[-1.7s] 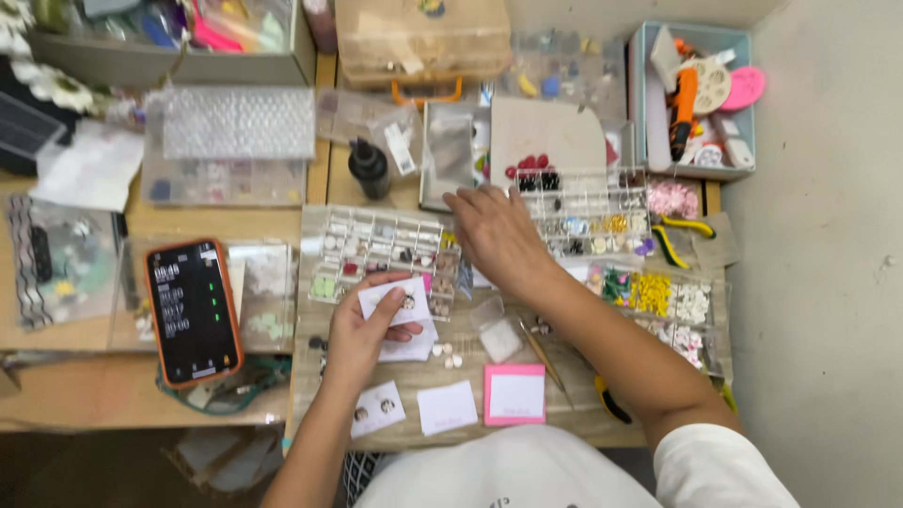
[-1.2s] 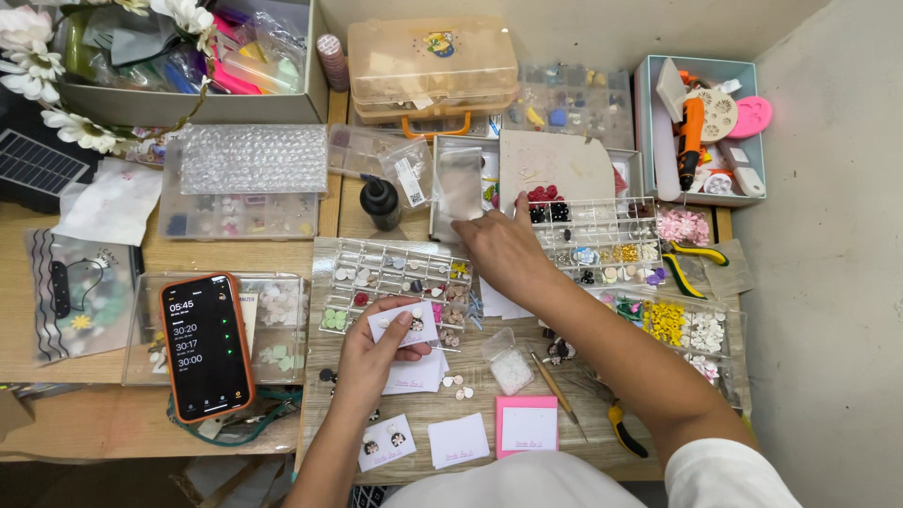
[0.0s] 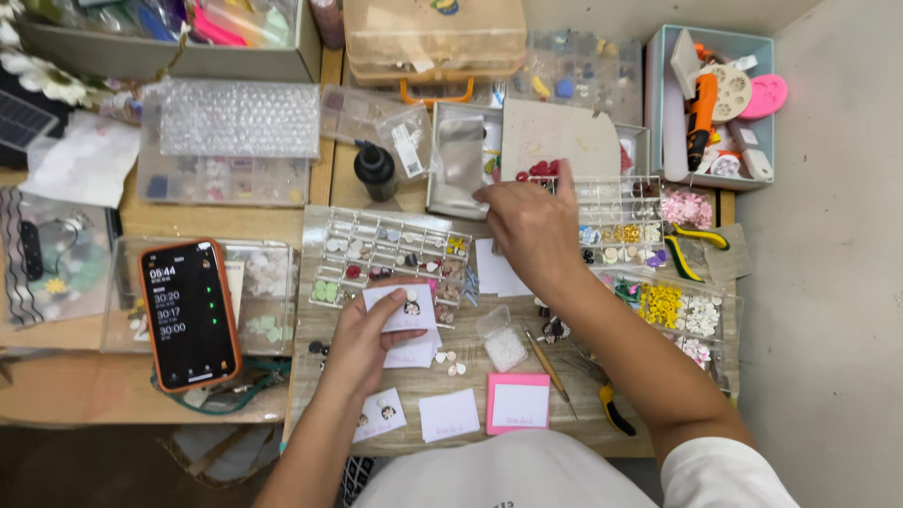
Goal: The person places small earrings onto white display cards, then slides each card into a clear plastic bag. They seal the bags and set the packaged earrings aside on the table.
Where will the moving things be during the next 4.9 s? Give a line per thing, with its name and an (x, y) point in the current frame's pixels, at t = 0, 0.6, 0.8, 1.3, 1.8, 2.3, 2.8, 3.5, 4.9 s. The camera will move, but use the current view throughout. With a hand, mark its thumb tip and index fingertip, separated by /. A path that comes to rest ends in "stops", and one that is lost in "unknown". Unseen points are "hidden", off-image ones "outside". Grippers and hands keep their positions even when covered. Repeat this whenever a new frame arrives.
white display card with black flower earrings: (401, 308) (480, 338) (494, 341) (579, 334) (537, 324) (456, 372) (427, 416) (419, 400) (493, 304)
small clear plastic bag: (464, 164) (463, 260) (503, 320) (512, 301) (489, 365) (445, 437) (417, 440) (436, 420) (423, 307)
left hand: (398, 293)/(406, 283) (485, 322)/(503, 315) (502, 322)/(516, 314) (526, 321)/(520, 272) (479, 369)/(502, 324) (459, 452)/(465, 394) (448, 478)/(451, 408) (439, 439)/(442, 405) (449, 312)/(413, 274)
right hand: (494, 203)/(481, 200) (503, 351)/(501, 347) (517, 391)/(518, 343) (596, 342)/(602, 329) (551, 332)/(555, 318) (468, 371)/(472, 355) (436, 389)/(435, 389) (439, 377)/(435, 373) (503, 324)/(516, 315)

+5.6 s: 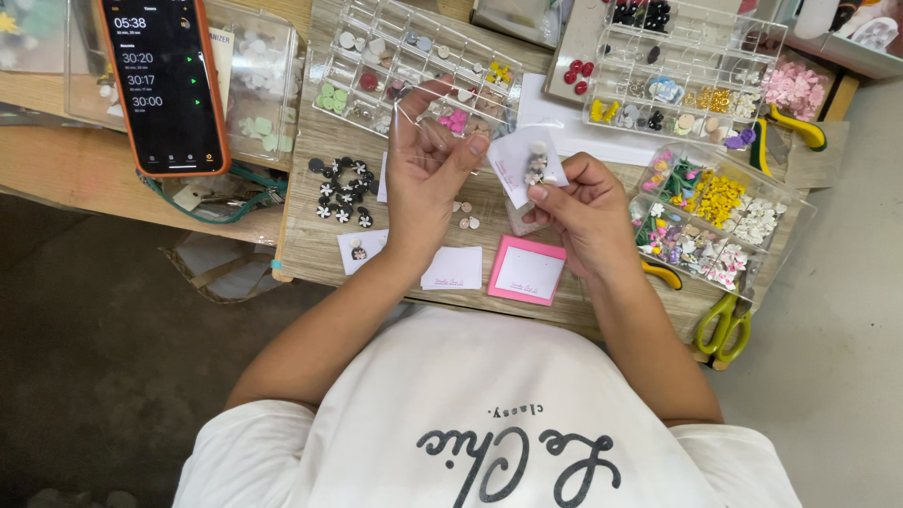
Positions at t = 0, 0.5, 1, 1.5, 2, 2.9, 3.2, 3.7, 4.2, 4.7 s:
small clear plastic bag: (454, 127) (473, 139) (474, 144) (459, 158) (475, 160) (512, 164) (512, 157) (514, 164) (503, 161) (512, 178)
left hand: (481, 143)/(439, 88) (496, 158)/(462, 105) (503, 165)/(470, 111) (486, 143)/(487, 148) (486, 144)/(488, 149) (492, 152)/(502, 141) (483, 144)/(491, 130) (520, 181)/(509, 103) (514, 171)/(494, 110) (530, 208)/(496, 135)
right hand: (533, 190)/(557, 189) (549, 195)/(557, 186) (560, 175)/(553, 173) (555, 174)/(556, 176) (557, 175)/(558, 178) (548, 176)/(562, 174) (569, 166)/(578, 159) (566, 168)/(580, 165) (556, 170)/(574, 164) (565, 172)/(575, 165)

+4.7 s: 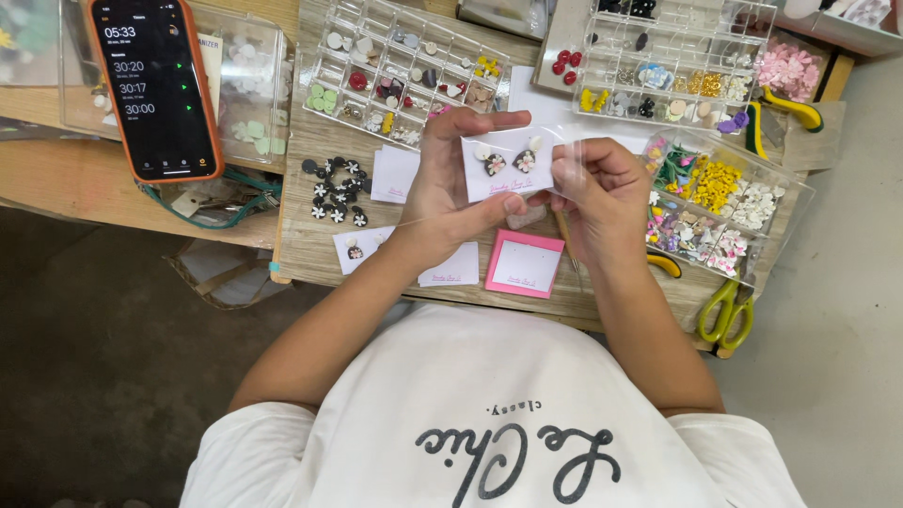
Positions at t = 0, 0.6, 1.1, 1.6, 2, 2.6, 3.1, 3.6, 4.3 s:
white display card with black flower earrings: (506, 164) (478, 171) (468, 180) (502, 167) (487, 168) (477, 170) (466, 174) (453, 159) (508, 227)
small clear plastic bag: (501, 169) (492, 172) (493, 179) (523, 169) (515, 169) (506, 174) (498, 177) (494, 171) (513, 209)
left hand: (519, 198)/(481, 126) (516, 194)/(488, 130) (526, 199)/(505, 132) (513, 193)/(484, 132) (507, 190)/(482, 132) (516, 195)/(495, 131) (518, 199)/(500, 139) (484, 170)/(500, 140) (451, 191)/(450, 162)
right hand: (555, 161)/(565, 155) (547, 178)/(535, 160) (535, 185)/(522, 168) (554, 179)/(556, 161) (555, 187)/(546, 159) (542, 196)/(528, 172) (537, 211)/(515, 183) (583, 197)/(631, 139) (539, 199)/(540, 185)

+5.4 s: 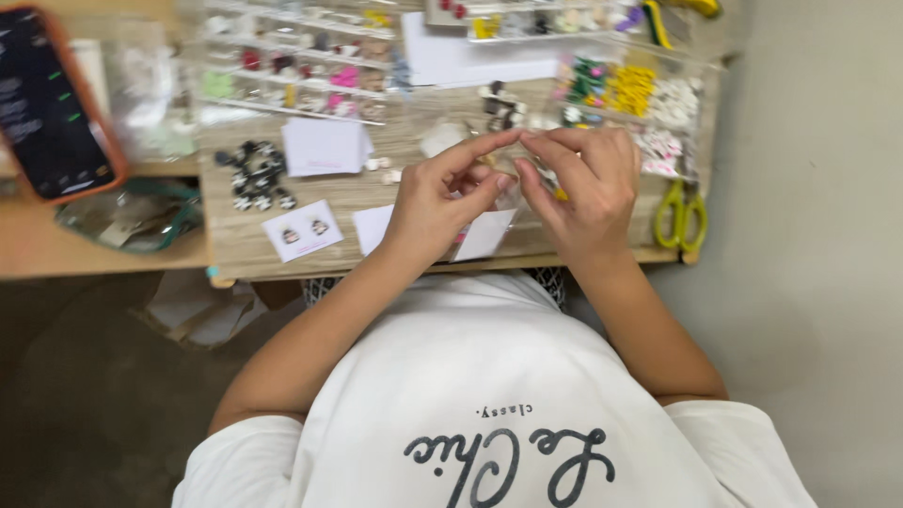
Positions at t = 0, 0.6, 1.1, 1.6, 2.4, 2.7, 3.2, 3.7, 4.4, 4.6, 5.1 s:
white display card with black flower earrings: (484, 234) (625, 266) (637, 295) (637, 319) (605, 299) (582, 294) (609, 287) (604, 292) (616, 278) (600, 279) (589, 272)
small clear plastic bag: (494, 200) (656, 249) (664, 279) (661, 295) (634, 276) (606, 269) (630, 263) (620, 266) (631, 255) (612, 255) (603, 248)
left hand: (507, 179)/(512, 137) (666, 240)/(692, 220) (665, 269)/(689, 242) (659, 292)/(685, 267) (644, 276)/(673, 256) (612, 249)/(635, 239) (640, 232)/(656, 221) (632, 235)/(642, 224) (639, 214)/(652, 198) (623, 221)/(632, 205) (607, 214)/(618, 198)
right hand: (515, 157)/(522, 138) (712, 227)/(715, 223) (704, 263)/(714, 252) (703, 281)/(701, 274) (744, 253)/(732, 246) (734, 259)/(725, 252) (720, 280)/(709, 259) (725, 283)/(750, 244) (760, 302)/(777, 290) (696, 257)/(713, 282) (727, 292)/(755, 307)

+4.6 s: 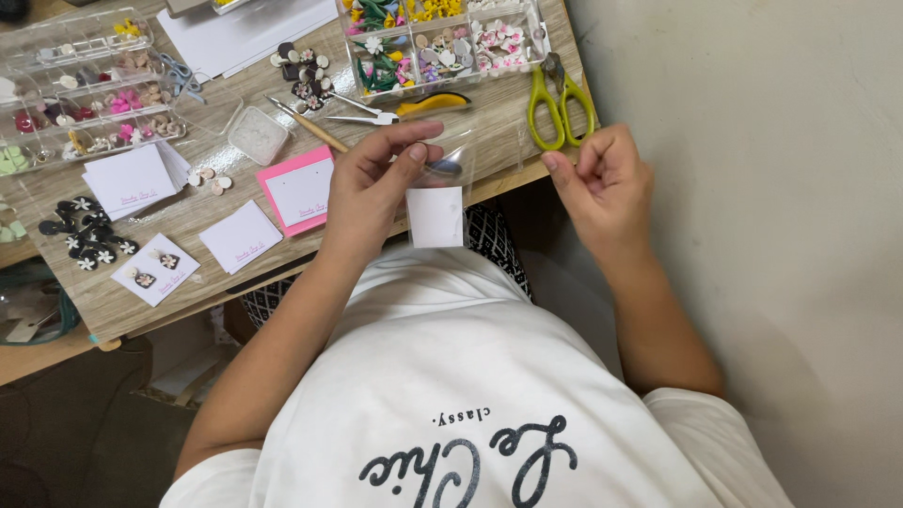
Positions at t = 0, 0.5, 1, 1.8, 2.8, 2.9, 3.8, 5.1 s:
white display card with black flower earrings: (436, 216) (418, 213) (403, 210) (392, 231) (365, 239) (373, 238) (252, 216) (259, 220)
small clear plastic bag: (439, 185) (421, 181) (404, 177) (391, 198) (363, 232) (370, 231) (255, 222) (261, 222)
left hand: (427, 143)/(436, 122) (402, 141)/(413, 119) (380, 145)/(391, 122) (369, 166)/(382, 145) (339, 205)/(341, 187) (340, 219)/(351, 203) (234, 228)/(280, 154) (247, 220)/(279, 167)
right hand: (552, 152)/(583, 173) (574, 179)/(616, 183) (499, 195)/(499, 144) (485, 149)/(495, 85) (362, 184)/(358, 166) (385, 180)/(356, 181) (288, 204)/(310, 207) (278, 161)/(318, 154)

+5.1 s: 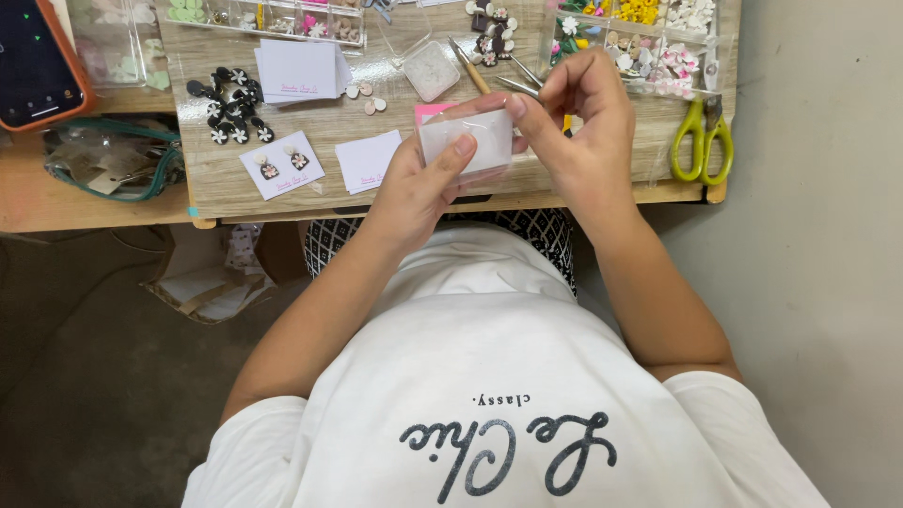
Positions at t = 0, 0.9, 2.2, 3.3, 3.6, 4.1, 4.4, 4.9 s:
white display card with black flower earrings: (466, 144) (266, 134) outside hidden hidden hidden hidden hidden
small clear plastic bag: (466, 147) (266, 129) outside hidden hidden hidden hidden hidden
left hand: (473, 138)/(500, 101) (228, 147)/(170, 78) outside outside (116, 131)/(108, 98) (211, 116)/(206, 105) (236, 142)/(233, 137) (251, 171)/(233, 162)
right hand: (512, 94)/(552, 100) (301, 117)/(290, 104) outside (12, 216)/outside (201, 94)/(189, 81) (311, 91)/(304, 70) (306, 87)/(298, 70) (314, 76)/(309, 64)

